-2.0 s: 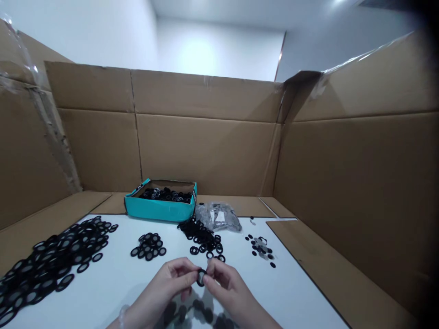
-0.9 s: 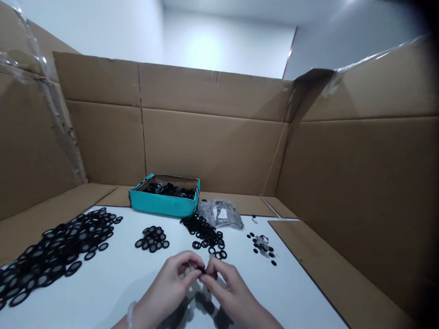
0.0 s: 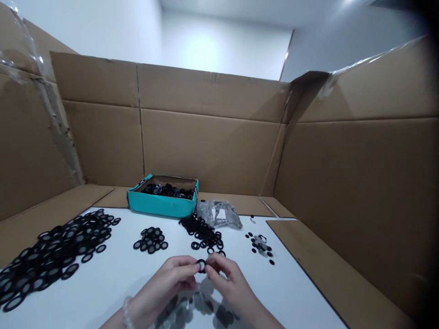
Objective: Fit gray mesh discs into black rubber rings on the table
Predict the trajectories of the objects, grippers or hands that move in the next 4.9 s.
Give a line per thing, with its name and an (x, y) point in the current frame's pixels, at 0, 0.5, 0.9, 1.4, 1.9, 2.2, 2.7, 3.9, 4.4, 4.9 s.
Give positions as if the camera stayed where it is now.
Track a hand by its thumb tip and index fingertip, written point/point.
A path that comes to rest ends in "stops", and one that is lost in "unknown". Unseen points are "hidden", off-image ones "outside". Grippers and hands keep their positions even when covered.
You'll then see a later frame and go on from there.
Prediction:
left hand: (203, 265)/(202, 274) (204, 269)/(200, 273) (204, 265)/(202, 272) (203, 263)/(203, 257) (203, 266)/(206, 260) (203, 273)/(203, 260) (198, 271)/(199, 268) (202, 259)/(205, 260) (206, 265)/(206, 267) (205, 262)/(204, 265)
right hand: (205, 265)/(208, 275) (204, 270)/(211, 283) (202, 268)/(211, 280) (205, 266)/(211, 279) (203, 270)/(211, 281) (203, 274)/(214, 288) (200, 277)/(211, 288) (205, 265)/(210, 277) (206, 269)/(215, 278) (205, 269)/(213, 281)

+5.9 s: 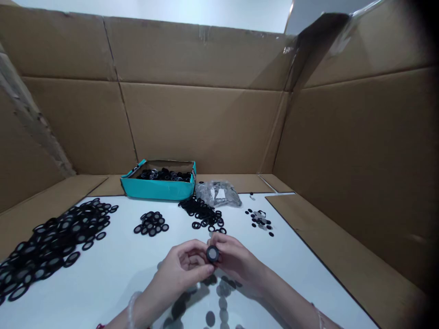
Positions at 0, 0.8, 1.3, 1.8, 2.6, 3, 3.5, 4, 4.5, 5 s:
black rubber ring with mesh disc: (213, 253) (205, 250) (202, 253) hidden hidden hidden hidden hidden hidden hidden
left hand: (216, 268)/(214, 259) (201, 250)/(204, 257) (198, 252)/(202, 249) (148, 218)/(150, 224) (191, 223)/(192, 225) (209, 235)/(208, 233) (211, 235)/(213, 236) (216, 231)/(216, 235) (213, 234)/(215, 234) (211, 232)/(212, 232)
right hand: (216, 246)/(216, 253) (206, 248)/(212, 262) (203, 253)/(211, 269) (199, 290)/(195, 282) (205, 279)/(203, 284) (211, 237)/(210, 234) (212, 235)/(211, 237) (219, 234)/(225, 242) (215, 235)/(219, 243) (216, 239)/(221, 249)

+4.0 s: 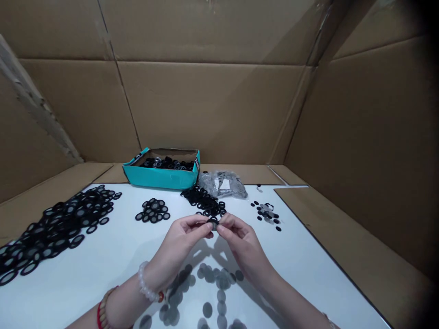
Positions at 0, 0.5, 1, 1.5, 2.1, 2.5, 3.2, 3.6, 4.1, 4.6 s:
black rubber ring: (213, 223) (211, 226) (210, 226) (203, 234) (203, 233) (203, 240) (202, 238) (201, 244) (201, 240) (200, 238)
left hand: (214, 223)/(215, 227) (211, 227)/(214, 227) (209, 224)/(211, 224) (202, 233)/(206, 236) (203, 230)/(204, 229) (202, 239)/(202, 242) (203, 235)/(207, 241) (204, 244)/(204, 246) (205, 240)/(203, 250) (204, 236)/(200, 229)
right hand: (218, 226)/(224, 235) (214, 228)/(218, 236) (214, 232)/(220, 242) (210, 237)/(211, 242) (208, 239)/(208, 244) (207, 242)/(217, 257) (207, 240)/(214, 252) (204, 250)/(217, 257) (205, 244)/(214, 253) (205, 238)/(211, 254)

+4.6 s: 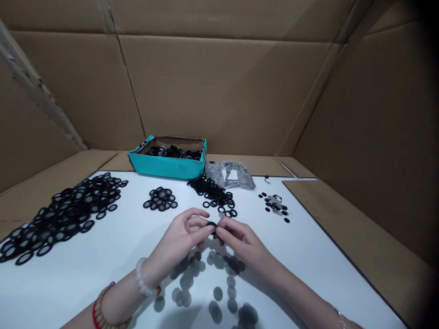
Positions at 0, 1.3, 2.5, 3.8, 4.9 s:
left hand: (216, 226)/(210, 218) (197, 202)/(200, 201) (215, 240)/(213, 231) (213, 228)/(205, 220) (211, 227)/(205, 220)
right hand: (217, 228)/(223, 243) (223, 257)/(215, 260) (211, 234)/(211, 230) (217, 233)/(227, 246) (215, 235)/(225, 245)

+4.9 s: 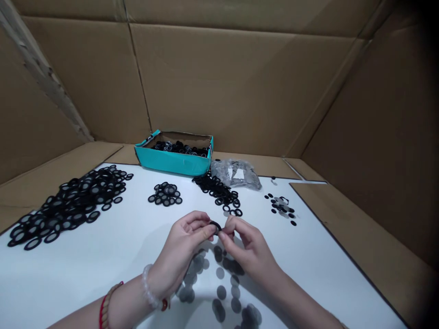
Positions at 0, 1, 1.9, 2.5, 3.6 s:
left hand: (218, 225)/(211, 218) (211, 230)/(218, 235) (212, 233)/(216, 235) (218, 228)/(217, 229) (218, 230)/(216, 235)
right hand: (222, 234)/(232, 244) (225, 233)/(227, 243) (219, 234)/(224, 245) (220, 231)/(221, 238) (220, 231)/(221, 242)

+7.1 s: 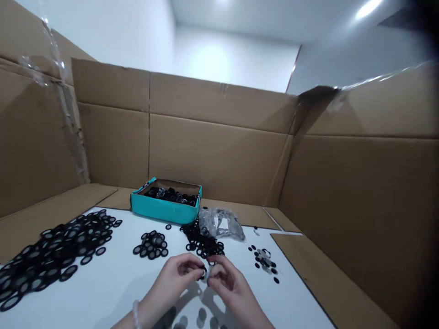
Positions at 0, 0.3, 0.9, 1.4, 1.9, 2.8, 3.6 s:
black rubber ring: (203, 272) (207, 281) (204, 271) (208, 274) (207, 275) (205, 280) (206, 276)
left hand: (205, 273)/(206, 269) (208, 274)/(212, 275) (207, 272)/(204, 268) (210, 276)/(212, 270) (204, 274)/(199, 261) (206, 282)/(210, 270) (208, 278)/(205, 269)
right hand: (208, 277)/(207, 261) (209, 278)/(207, 265) (211, 278)/(209, 273) (213, 276)/(212, 278) (213, 276)/(216, 287) (211, 282)/(212, 291) (211, 280)/(209, 285)

